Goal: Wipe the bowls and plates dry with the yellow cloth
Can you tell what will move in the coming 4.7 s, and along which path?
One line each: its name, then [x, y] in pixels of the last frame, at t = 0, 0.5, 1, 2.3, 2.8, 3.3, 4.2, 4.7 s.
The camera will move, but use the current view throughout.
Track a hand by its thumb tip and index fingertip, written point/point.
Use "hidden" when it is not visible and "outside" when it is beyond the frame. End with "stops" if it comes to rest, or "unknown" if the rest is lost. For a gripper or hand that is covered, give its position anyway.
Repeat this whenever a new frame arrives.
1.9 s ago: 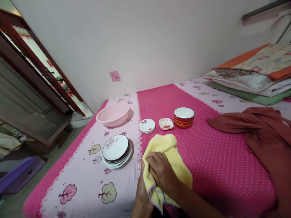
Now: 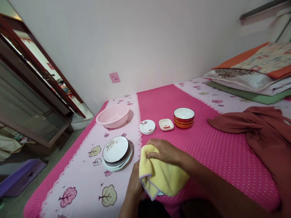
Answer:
yellow cloth: [161, 173] [161, 165] [159, 168] [162, 173] [167, 171] [162, 176] [167, 164] [163, 156]
white floral plate with dark rim: [157, 185] [148, 167] [146, 154] [149, 153] [151, 164] [149, 159] [151, 158] [157, 176]
left hand: [152, 159]/[154, 155] [137, 148]/[144, 146] [133, 153]/[140, 148] [137, 152]/[138, 148] [142, 148]/[145, 147] [139, 153]/[137, 148] [138, 158]/[141, 156] [143, 160]/[144, 158]
right hand: [147, 156]/[148, 150] [151, 145]/[149, 142] [157, 147]/[156, 144] [163, 150]/[158, 151] [163, 150]/[158, 148] [162, 155]/[157, 154] [152, 179]/[147, 180] [169, 162]/[162, 158]

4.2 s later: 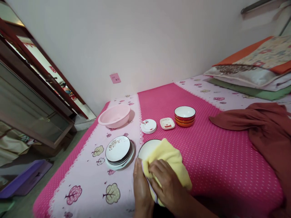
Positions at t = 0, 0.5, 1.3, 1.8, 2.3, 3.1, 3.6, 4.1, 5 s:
yellow cloth: [168, 162] [164, 154] [171, 177] [169, 177] [163, 174] [163, 177] [162, 178] [181, 166] [166, 164]
white floral plate with dark rim: [152, 156] [159, 174] [167, 193] [158, 188] [150, 168] [152, 159] [151, 158] [159, 170] [154, 177]
left hand: [140, 157]/[142, 155] [144, 159]/[145, 157] [159, 166]/[163, 162] [150, 158]/[152, 158] [139, 153]/[136, 153] [141, 150]/[138, 149] [134, 153]/[136, 149] [143, 155]/[144, 154] [145, 156]/[144, 155]
right hand: [154, 177]/[149, 178] [170, 160]/[163, 157] [158, 169]/[154, 160] [155, 165]/[154, 165] [159, 154]/[155, 157] [163, 158]/[156, 158] [163, 162]/[156, 159] [187, 145]/[176, 141] [167, 183]/[162, 180]

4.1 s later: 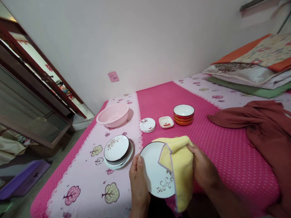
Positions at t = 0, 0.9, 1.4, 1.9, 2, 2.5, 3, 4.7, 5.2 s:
yellow cloth: [180, 165] [165, 163] [176, 189] [176, 184] [174, 184] [166, 188] [163, 193] hidden hidden
white floral plate with dark rim: [158, 170] [153, 176] [160, 189] [156, 176] [156, 172] [155, 164] [154, 164] [188, 139] [191, 136]
left hand: [142, 154]/[143, 153] [143, 155]/[143, 154] [156, 159]/[158, 155] [148, 157]/[149, 156] [144, 154]/[143, 154] [134, 158]/[132, 155] [131, 159]/[131, 158] [180, 135]/[179, 136] [172, 135]/[171, 141]
right hand: [186, 144]/[175, 140] [166, 182]/[161, 179] [160, 167]/[153, 154] [163, 154]/[161, 151] [166, 152]/[163, 148] [168, 163]/[168, 156] [161, 175]/[153, 175] unknown

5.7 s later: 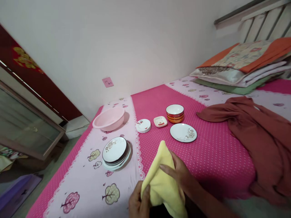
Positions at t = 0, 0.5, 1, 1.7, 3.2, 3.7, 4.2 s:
yellow cloth: [163, 182] [163, 205] [158, 193] [169, 179] hidden hidden [171, 168]
left hand: [148, 183]/[151, 187] [146, 195]/[142, 178] [125, 162]/[125, 165] [139, 174]/[136, 188] unknown
right hand: [160, 164]/[159, 153] [168, 161]/[173, 160] [175, 143]/[175, 141] [179, 151]/[176, 148] unknown

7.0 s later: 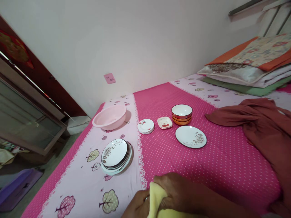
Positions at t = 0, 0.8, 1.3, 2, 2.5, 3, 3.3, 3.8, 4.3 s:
yellow cloth: [159, 203] [169, 192] [169, 186] [167, 170] [170, 179] [168, 192] [172, 199] [167, 190] [163, 182]
white floral plate with dark rim: hidden [154, 178] [155, 175] [155, 178] [156, 181] [156, 187] [155, 191] [146, 181] [140, 172]
right hand: [159, 208]/[159, 193] [168, 175]/[160, 168] [168, 165]/[169, 151] [156, 189]/[148, 184] [174, 177]/[167, 175] [160, 173]/[156, 169] [170, 195]/[167, 183] unknown

